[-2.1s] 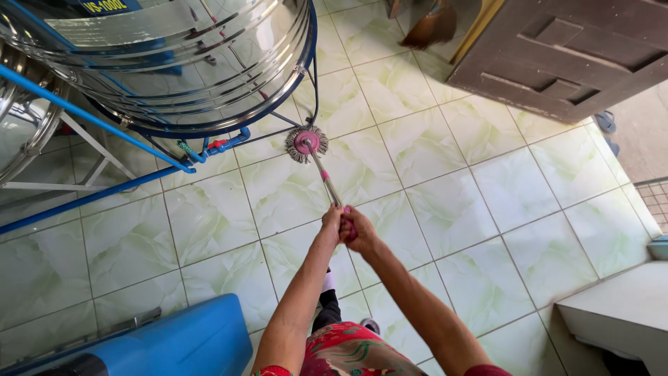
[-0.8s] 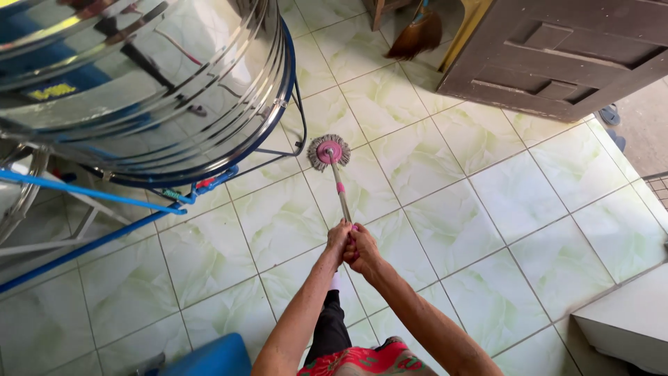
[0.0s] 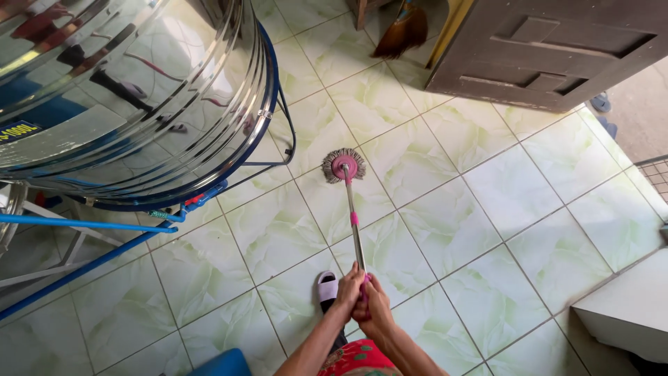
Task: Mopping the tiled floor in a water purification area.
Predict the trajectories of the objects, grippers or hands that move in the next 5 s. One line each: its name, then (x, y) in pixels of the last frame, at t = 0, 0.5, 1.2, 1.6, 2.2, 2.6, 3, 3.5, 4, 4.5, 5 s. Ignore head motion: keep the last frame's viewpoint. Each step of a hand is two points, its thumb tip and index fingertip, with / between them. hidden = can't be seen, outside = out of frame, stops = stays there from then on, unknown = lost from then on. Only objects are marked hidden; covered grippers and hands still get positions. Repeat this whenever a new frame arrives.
pink spin mop with metal handle: (354, 218) (348, 160) (399, 252) (393, 220) (331, 282) (308, 261) (295, 231) (316, 284) (280, 284) (233, 255) (285, 303)
left hand: (362, 270)/(360, 262) (350, 195)/(354, 199) (409, 305)/(401, 293) (395, 252)/(399, 253) (368, 323)/(358, 310) (343, 301)/(334, 289) (325, 265)/(318, 255) (363, 312)/(371, 303) (328, 306)/(327, 300) (280, 274)/(268, 273) (346, 315)/(333, 315)
right hand: (365, 278)/(364, 271) (352, 202)/(354, 201) (415, 322)/(414, 312) (400, 269)/(397, 263) (377, 334)/(370, 322) (349, 306)/(345, 294) (327, 268)/(323, 262) (374, 323)/(367, 315) (334, 315)/(324, 308) (278, 284)/(272, 278) (350, 326)/(342, 320)

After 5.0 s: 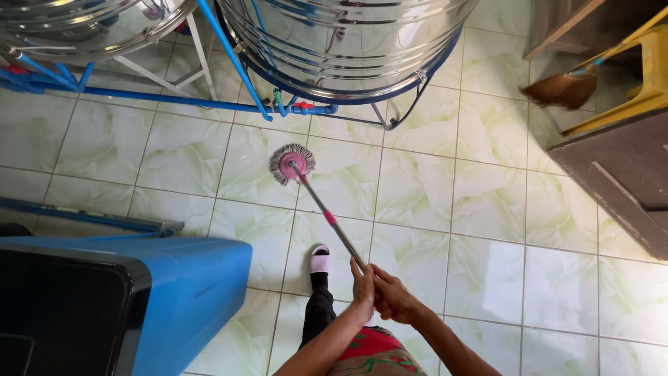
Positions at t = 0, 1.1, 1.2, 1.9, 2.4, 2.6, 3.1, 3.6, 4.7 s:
pink spin mop with metal handle: (330, 217) (306, 207) (310, 223) (272, 165) (290, 245) (289, 263) (260, 247) (334, 261) (360, 214)
left hand: (366, 265)/(352, 258) (342, 251)/(330, 247) (352, 266)/(338, 261) (305, 194)/(303, 193) (341, 276)/(331, 274) (346, 292)/(333, 289) (305, 267)/(309, 266) (387, 300)/(367, 293) (388, 273)/(373, 258)
right hand: (372, 272)/(365, 264) (345, 256)/(343, 251) (354, 271)/(350, 264) (304, 196)/(298, 194) (349, 283)/(345, 273) (354, 298)/(348, 289) (308, 275)/(302, 273) (394, 311)/(383, 303) (394, 287)/(388, 275)

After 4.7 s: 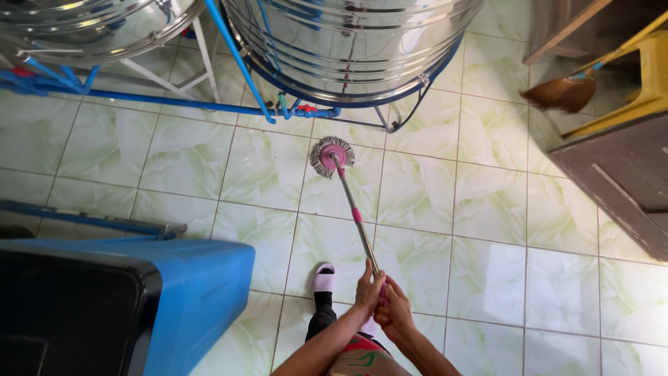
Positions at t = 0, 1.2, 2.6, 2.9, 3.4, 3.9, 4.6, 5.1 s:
pink spin mop with metal handle: (356, 214) (359, 181) (435, 217) (456, 182) (474, 129) (473, 135) (442, 92) (472, 137)
left hand: (383, 272)/(368, 258) (365, 232)/(355, 219) (453, 270)/(450, 276) (479, 239)/(476, 243) (500, 173)/(496, 180) (494, 177)/(498, 180) (461, 131)/(449, 126) (486, 185)/(475, 178)
right hand: (389, 286)/(383, 274) (362, 241)/(360, 233) (453, 284)/(454, 281) (479, 250)/(479, 248) (510, 179)/(504, 179) (511, 177)/(501, 171) (469, 132)/(461, 126) (498, 189)/(490, 183)

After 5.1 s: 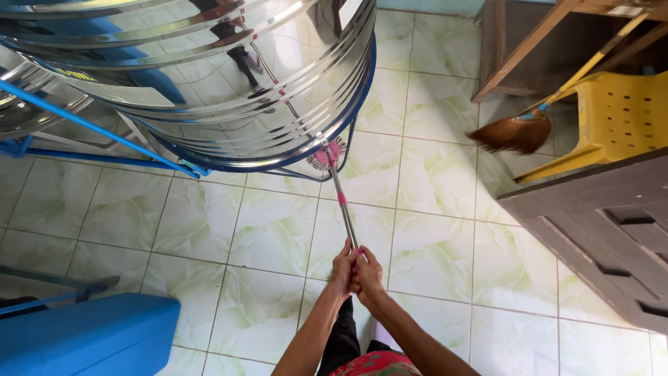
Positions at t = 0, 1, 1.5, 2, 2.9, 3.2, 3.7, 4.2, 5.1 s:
pink spin mop with metal handle: (341, 198) (324, 173) (328, 187) (386, 219) (388, 180) (383, 153) (414, 215) (422, 175) (413, 188)
left hand: (353, 249)/(350, 238) (347, 219)/(342, 211) (352, 225)/(352, 228) (427, 278)/(428, 280) (404, 223)/(397, 217) (397, 193)/(392, 188) (422, 275)/(413, 263) (422, 221)/(416, 215) (415, 239)/(409, 232)
right hand: (361, 255)/(360, 246) (350, 221)/(346, 214) (354, 235)/(349, 232) (434, 293)/(425, 282) (411, 231)/(408, 222) (403, 199)/(400, 191) (431, 286)/(427, 275) (425, 228)/(422, 220) (422, 243)/(421, 235)

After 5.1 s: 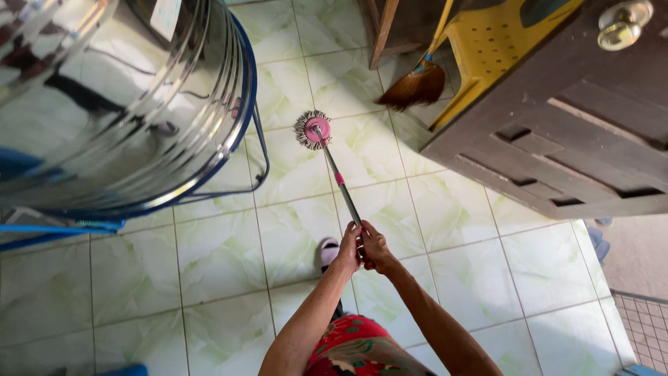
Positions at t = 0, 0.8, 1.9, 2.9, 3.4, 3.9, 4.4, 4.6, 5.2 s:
pink spin mop with metal handle: (339, 179) (317, 274) (229, 262) outside outside outside outside outside outside
left hand: (359, 225)/(353, 220) (365, 297)/(376, 308) (271, 287)/(285, 295) outside outside outside outside outside outside
right hand: (363, 228)/(361, 221) (373, 329)/(363, 315) (267, 315)/(264, 302) outside outside outside outside outside outside

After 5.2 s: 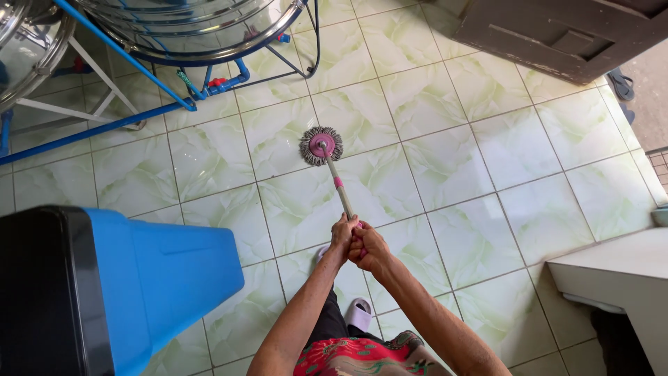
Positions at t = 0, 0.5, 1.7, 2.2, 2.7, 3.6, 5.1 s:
pink spin mop with metal handle: (338, 183) (329, 123) (407, 302) (387, 351) outside (419, 351) outside
left hand: (356, 216)/(347, 212) (343, 154)/(340, 157) (395, 344)/(390, 325) outside outside outside outside
right hand: (356, 227)/(356, 222) (341, 160)/(342, 158) (392, 365)/(391, 357) outside/(375, 375) outside (388, 369)/(385, 366) outside

